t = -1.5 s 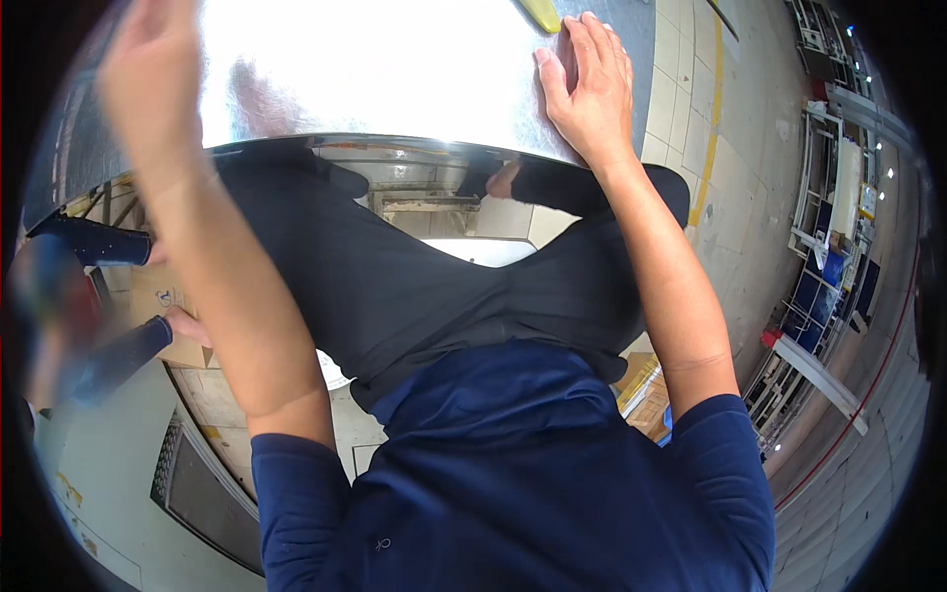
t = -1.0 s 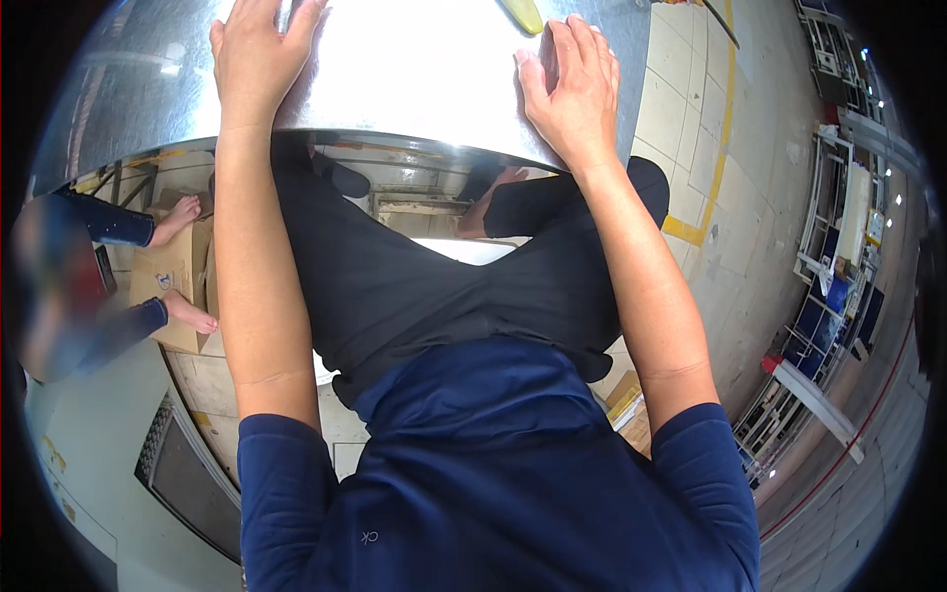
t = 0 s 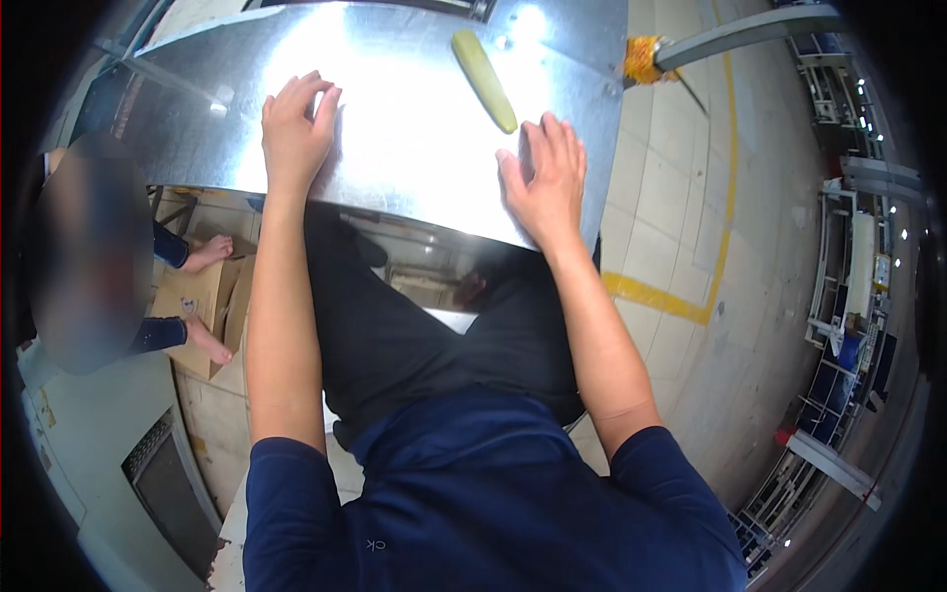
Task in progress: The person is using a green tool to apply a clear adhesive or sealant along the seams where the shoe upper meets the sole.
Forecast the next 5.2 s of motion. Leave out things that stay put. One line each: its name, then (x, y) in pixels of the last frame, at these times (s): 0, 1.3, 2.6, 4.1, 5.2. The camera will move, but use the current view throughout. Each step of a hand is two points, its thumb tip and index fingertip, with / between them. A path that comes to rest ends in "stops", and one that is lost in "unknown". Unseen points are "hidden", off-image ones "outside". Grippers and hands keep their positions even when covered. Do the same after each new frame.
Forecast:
green stick-shaped tool: (484, 80) (352, 76) (360, 86) (377, 96) (387, 104)
left hand: (335, 94)/(329, 85) (344, 119)/(344, 90) (356, 120)/(344, 109) (364, 122)/(360, 101) (362, 138)/(365, 116)
right hand: (505, 159)/(531, 128) (499, 99)/(507, 87) (503, 97)/(508, 90) stops

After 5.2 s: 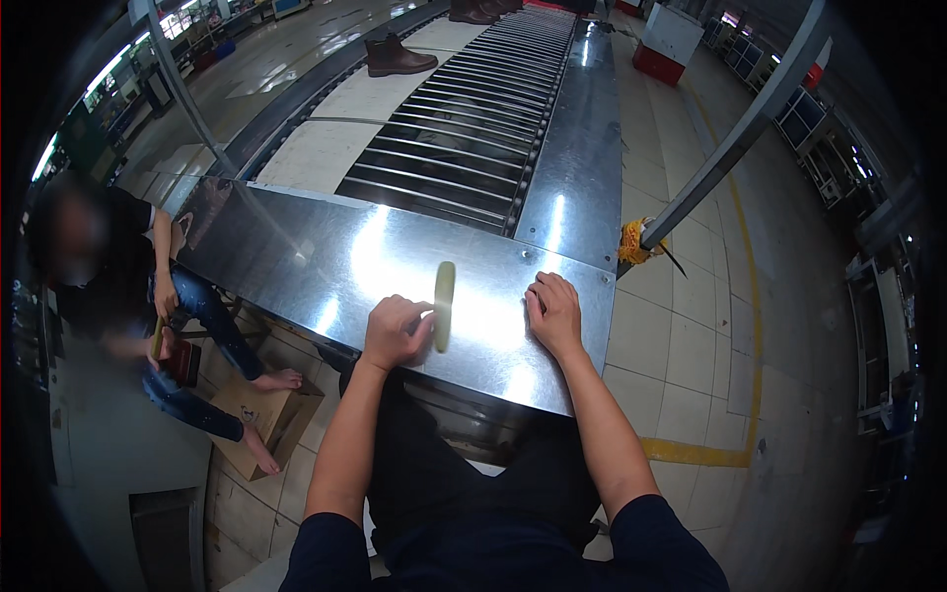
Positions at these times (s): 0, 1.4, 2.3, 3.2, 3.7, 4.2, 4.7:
green stick-shaped tool: (444, 305) (453, 287) (443, 301) (453, 292) (440, 296) (445, 304) (442, 310)
left hand: (425, 323)/(428, 308) (428, 312)/(432, 294) (427, 308)/(431, 289) (429, 328)/(433, 312) (437, 314)/(446, 292) (430, 305)/(440, 290) (431, 305)/(434, 290)

